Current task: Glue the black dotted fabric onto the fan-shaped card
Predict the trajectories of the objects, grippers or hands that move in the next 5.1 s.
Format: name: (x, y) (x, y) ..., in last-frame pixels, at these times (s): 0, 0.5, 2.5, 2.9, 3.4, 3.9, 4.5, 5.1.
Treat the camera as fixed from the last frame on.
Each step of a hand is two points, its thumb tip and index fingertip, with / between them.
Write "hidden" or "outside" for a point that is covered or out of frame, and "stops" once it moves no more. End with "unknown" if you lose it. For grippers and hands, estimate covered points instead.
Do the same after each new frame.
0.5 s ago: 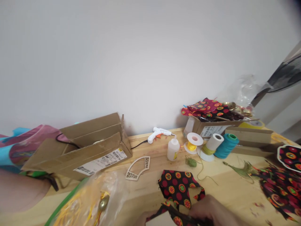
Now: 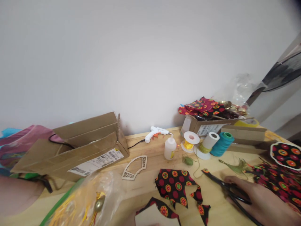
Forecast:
cream fan-shaped card: hidden hidden hidden (155, 211) (157, 210) (150, 198) (136, 193) (145, 180)
white glue bottle with yellow label: (170, 148) (170, 148) (170, 150) (177, 154) (164, 180) (172, 169) (161, 185) (176, 158)
small black dotted fabric piece: hidden hidden hidden (162, 219) (153, 187) stops
large black scissors: (230, 192) (247, 200) stops
right hand: (227, 196)/(219, 185) (203, 210)/(192, 185) (171, 154)/(175, 145) (172, 158)/(172, 150) (165, 168)/(161, 176) (173, 157)/(166, 164) (158, 183)/(153, 168) (175, 169)/(176, 150)

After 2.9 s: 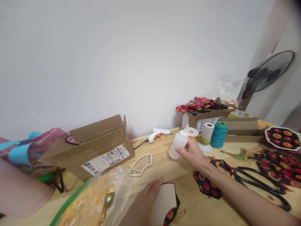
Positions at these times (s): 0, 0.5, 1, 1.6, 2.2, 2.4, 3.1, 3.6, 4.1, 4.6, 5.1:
cream fan-shaped card: (164, 202) (166, 201) (157, 188) (144, 181) (151, 171) (156, 173) (166, 180) (166, 179) (166, 182) (169, 183) (168, 184)
white glue bottle with yellow label: (179, 144) (169, 165) (175, 156) (166, 170) (177, 143) (185, 138) (187, 140) (178, 137) (177, 135) (177, 138) (175, 140)
small black dotted fabric piece: (172, 212) (159, 180) stops
left hand: outside/(162, 181) (170, 215)/(165, 185) (157, 192)/(152, 172) (141, 171)/(142, 164) (147, 162)/(153, 158) (150, 163)/(155, 159) (157, 166)/(171, 167) (157, 166)/(171, 168) (158, 166)/(174, 171) (160, 168)/(170, 169) (160, 170)/(168, 168)
right hand: (175, 148)/(174, 142) (168, 153)/(166, 163) (175, 145)/(169, 152) (164, 167)/(157, 157) (177, 152)/(177, 137) (184, 143)/(186, 129) (190, 136)/(187, 132) (170, 142)/(171, 134) (170, 136)/(174, 128) (169, 138)/(174, 132) (167, 142)/(174, 136)

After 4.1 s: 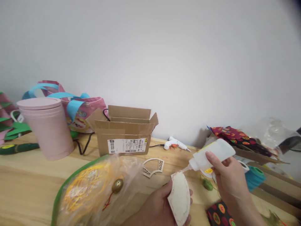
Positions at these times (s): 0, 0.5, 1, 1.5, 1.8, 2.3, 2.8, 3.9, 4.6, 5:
cream fan-shaped card: (180, 198) (184, 201) stops
white glue bottle with yellow label: (212, 156) (212, 160) (211, 161) (208, 161) (208, 162) (207, 163) (206, 164) (209, 161) stops
left hand: (175, 176)/(193, 191) (177, 179)/(188, 186) (179, 182)/(186, 184) (178, 181)/(188, 184) (177, 181)/(187, 184) (177, 181)/(186, 182) (177, 182)/(187, 184) stops
right hand: (204, 153)/(207, 147) (203, 155)/(206, 151) (200, 158)/(205, 155) (197, 160)/(204, 156) (197, 160)/(204, 157) (195, 160)/(201, 159) (193, 161)/(201, 161) (196, 159)/(204, 159) (196, 159)/(204, 157) (194, 161)/(201, 160)

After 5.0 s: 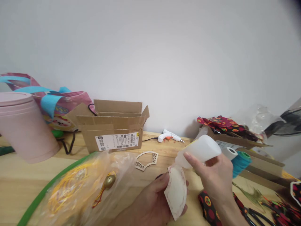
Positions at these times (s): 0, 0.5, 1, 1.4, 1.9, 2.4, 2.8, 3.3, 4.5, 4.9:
white glue bottle with yellow label: (199, 151) (200, 150) (208, 148) (206, 148) (222, 144) (219, 159) (222, 164) (222, 160) (225, 169) (225, 166)
left hand: (169, 172)/(180, 173) (169, 170)/(180, 172) (169, 171)/(180, 171) (169, 169)/(181, 171) (170, 170)/(181, 171) (173, 172)/(183, 174) (171, 172)/(183, 174) (171, 173)/(185, 180) (169, 173)/(184, 181) (170, 173)/(183, 178)
right hand: (184, 152)/(192, 150) (189, 148)/(197, 144) (193, 146)/(200, 141) (193, 146)/(201, 142) (207, 142)/(213, 139) (203, 160)/(208, 158) (205, 162)/(211, 161) (208, 162)/(213, 152) (210, 171)/(212, 155) (211, 171)/(213, 155)

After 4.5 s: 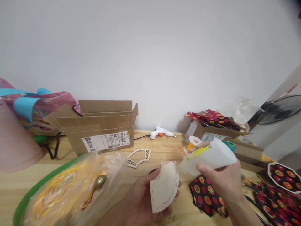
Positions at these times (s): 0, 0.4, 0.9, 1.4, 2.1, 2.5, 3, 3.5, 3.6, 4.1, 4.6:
cream fan-shaped card: (166, 186) (165, 185) (165, 184) (164, 184) (164, 181) (164, 180) (163, 179) (161, 177) (161, 177) (160, 175) (160, 174)
white glue bottle with yellow label: (208, 158) (208, 156) (203, 164) (209, 159) (216, 161) (211, 169) (209, 164) (209, 156) (205, 158) (200, 166) (200, 165)
left hand: (159, 168)/(173, 173) (160, 168)/(173, 171) (160, 167)/(171, 169) (159, 166)/(171, 168) (156, 163)/(169, 165) (157, 164)/(168, 165) (157, 163)/(166, 164) (155, 162)/(166, 162) (156, 161)/(166, 161) (158, 161)/(167, 164) (156, 161)/(165, 162)
right hand: (195, 162)/(197, 146) (195, 161)/(198, 147) (190, 171)/(193, 160) (197, 163)/(197, 148) (202, 164)/(203, 146) (194, 173)/(195, 154) (193, 171)/(195, 153) (199, 156)/(200, 142) (193, 158)/(196, 144) (190, 168)/(192, 156) (189, 172)/(191, 158)

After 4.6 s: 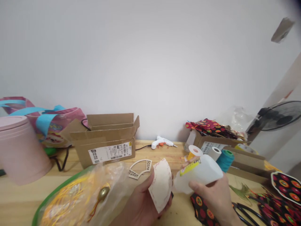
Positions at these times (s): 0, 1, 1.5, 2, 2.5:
white glue bottle with yellow label: (198, 175) (195, 179) (199, 174) (204, 171) (202, 176)
right hand: (187, 181)/(189, 168) (185, 182)/(188, 171) (185, 180)/(190, 168) (192, 175)/(195, 162) (188, 180)/(193, 168)

